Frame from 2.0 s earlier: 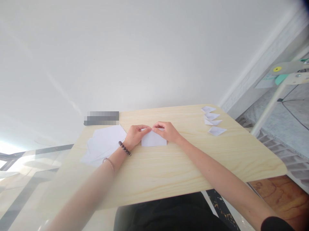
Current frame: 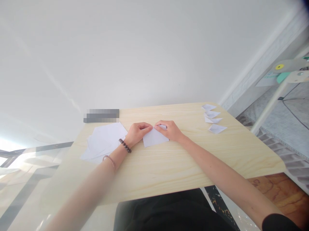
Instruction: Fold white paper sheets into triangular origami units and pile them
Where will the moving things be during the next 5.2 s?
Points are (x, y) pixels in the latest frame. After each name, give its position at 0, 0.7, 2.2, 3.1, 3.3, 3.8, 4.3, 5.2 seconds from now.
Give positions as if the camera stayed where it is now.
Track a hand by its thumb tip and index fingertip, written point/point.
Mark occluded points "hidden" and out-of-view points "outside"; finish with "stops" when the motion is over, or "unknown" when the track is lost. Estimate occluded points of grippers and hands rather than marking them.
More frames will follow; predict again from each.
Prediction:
white folded paper sheet: (155, 137) (161, 134) (162, 136) (156, 139) (155, 139) (153, 137) (154, 135) (153, 132)
right hand: (157, 127)/(155, 129) (163, 124)/(162, 127) (163, 125)/(162, 127) (157, 128)/(155, 130) (157, 129)/(155, 130) (164, 127)/(163, 130) (161, 125)/(161, 129) (160, 131)/(155, 130)

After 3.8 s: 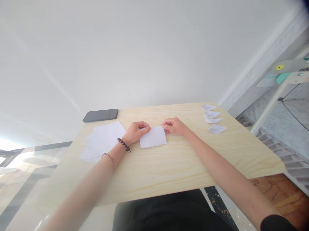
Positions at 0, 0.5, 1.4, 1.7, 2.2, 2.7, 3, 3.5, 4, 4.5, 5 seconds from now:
left hand: (151, 128)/(150, 131) (150, 126)/(149, 128) (149, 130)/(152, 124) (149, 130)/(153, 126) (150, 130)/(153, 127) (151, 128)/(152, 127) (151, 128)/(152, 126) (152, 127)/(150, 129) (154, 128)/(153, 131) (154, 131)/(153, 133) (153, 131)/(151, 133)
right hand: (164, 127)/(163, 130) (161, 125)/(161, 129) (160, 131)/(155, 130) (160, 131)/(155, 130) (160, 131)/(155, 132) (159, 131)/(155, 132) (160, 131)/(156, 134) (157, 128)/(156, 130) (158, 128)/(158, 133) (158, 131)/(159, 135) (167, 132)/(169, 136)

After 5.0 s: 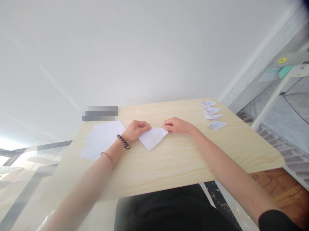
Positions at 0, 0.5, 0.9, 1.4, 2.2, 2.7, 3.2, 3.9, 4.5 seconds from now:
left hand: (152, 128)/(151, 130) (153, 130)/(153, 132) (151, 131)/(151, 134) (153, 129)/(152, 134) (151, 130)/(150, 135) (153, 130)/(153, 134) (151, 131)/(149, 136) (152, 129)/(152, 134) (146, 129)/(153, 128)
right hand: (166, 129)/(168, 133) (157, 131)/(163, 136) (160, 131)/(165, 135) (159, 130)/(163, 134) (159, 131)/(164, 134) (158, 130)/(161, 134) (160, 130)/(162, 133) (165, 130)/(165, 133) (163, 124)/(162, 127)

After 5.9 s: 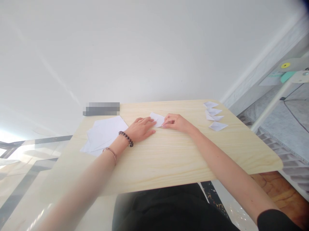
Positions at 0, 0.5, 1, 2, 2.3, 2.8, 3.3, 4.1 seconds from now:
right hand: (164, 126)/(163, 126) (161, 121)/(165, 122) (161, 121)/(166, 122) (167, 122)/(164, 112) (166, 121)/(164, 111) (161, 125)/(161, 116) (160, 126)/(161, 115) (169, 121)/(164, 111)

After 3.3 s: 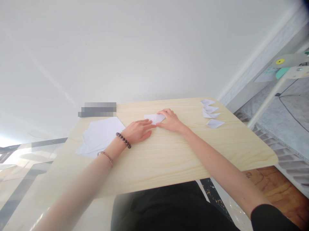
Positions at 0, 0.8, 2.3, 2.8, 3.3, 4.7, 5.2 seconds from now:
white folded paper sheet: (154, 119) (155, 120) (154, 123) (152, 122) (152, 123) (151, 125) (151, 126)
left hand: (151, 132)/(156, 128) (150, 132)/(156, 128) (149, 126)/(152, 120) (151, 126)/(150, 118) (150, 126)/(149, 118) (148, 125)/(148, 122) (146, 125)/(149, 126)
right hand: (157, 125)/(157, 114) (166, 120)/(161, 110) (156, 126)/(155, 118) (155, 126)/(154, 117) (154, 126)/(154, 118) (155, 125)/(153, 121) (158, 125)/(154, 126)

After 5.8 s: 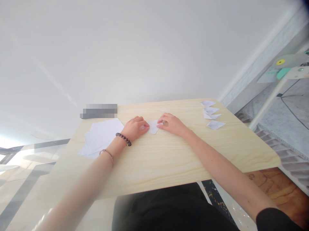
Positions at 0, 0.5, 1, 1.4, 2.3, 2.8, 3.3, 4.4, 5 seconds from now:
left hand: (148, 128)/(149, 127) (149, 128)/(147, 123) (150, 124)/(147, 120) (152, 125)/(148, 120) (148, 124)/(149, 121) (150, 125)/(149, 120) (151, 125)/(149, 124) (151, 125)/(149, 122) (149, 127)/(151, 122)
right hand: (159, 126)/(159, 125) (159, 125)/(159, 124) (154, 125)/(155, 120) (154, 125)/(154, 119) (159, 123)/(159, 115) (156, 123)/(158, 116) (157, 126)/(154, 119) (156, 127)/(155, 128) (161, 125)/(160, 126)

